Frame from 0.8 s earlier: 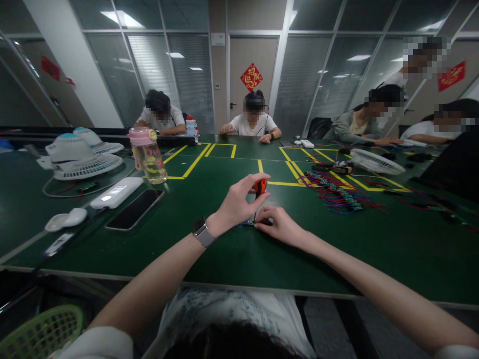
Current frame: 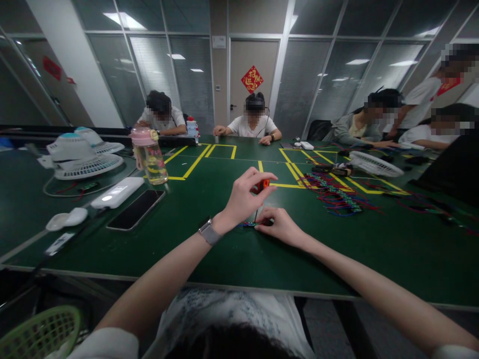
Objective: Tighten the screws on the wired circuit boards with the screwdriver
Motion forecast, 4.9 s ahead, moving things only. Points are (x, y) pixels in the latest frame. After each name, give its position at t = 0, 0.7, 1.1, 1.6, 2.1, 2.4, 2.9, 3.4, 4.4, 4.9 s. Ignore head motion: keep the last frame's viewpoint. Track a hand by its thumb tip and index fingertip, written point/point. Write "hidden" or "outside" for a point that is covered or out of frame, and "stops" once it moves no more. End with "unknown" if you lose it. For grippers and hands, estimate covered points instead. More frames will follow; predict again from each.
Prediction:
left hand: (275, 187)/(277, 180) (267, 180)/(278, 176) (268, 181)/(274, 178) (262, 179)/(272, 174) (262, 179)/(274, 171) (266, 183)/(266, 177) (264, 182)/(267, 179) (263, 181)/(272, 177) (258, 178)/(266, 167) (265, 183)/(267, 173)

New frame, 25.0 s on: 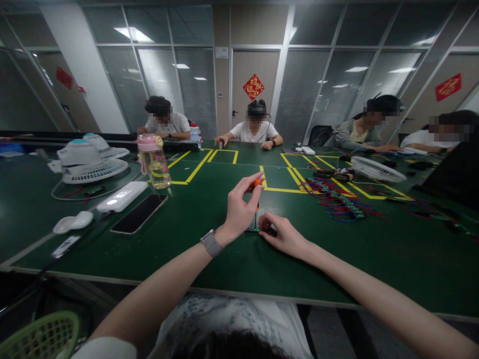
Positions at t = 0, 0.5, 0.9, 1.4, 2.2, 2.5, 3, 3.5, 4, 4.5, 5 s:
orange and black screwdriver: (257, 198) (257, 199) (255, 199) (254, 199) (255, 199) (249, 194) (245, 214) (248, 220) (242, 197) (244, 198) (247, 200)
small circuit board with red and blue wires: (254, 230) (254, 230) (254, 230) (254, 230) (253, 229) (253, 230) (257, 227) (260, 225) (258, 225) (268, 236) (355, 243)
left hand: (261, 187)/(265, 174) (258, 186)/(261, 173) (253, 184)/(262, 172) (253, 184)/(261, 172) (263, 188)/(262, 177) (250, 181)/(251, 168) (254, 230)/(255, 220) (254, 231)/(254, 225) (263, 198)/(259, 196) (257, 195)/(255, 194) (260, 199)/(259, 197)
right hand: (263, 233)/(262, 229) (263, 233)/(262, 231) (264, 233)/(262, 231) (263, 233)/(262, 232) (261, 233)/(254, 235) (262, 233)/(255, 234) (263, 230)/(257, 231) (264, 227)/(259, 233) (263, 225)/(261, 228) (278, 236)/(275, 240) (365, 247)/(361, 246)

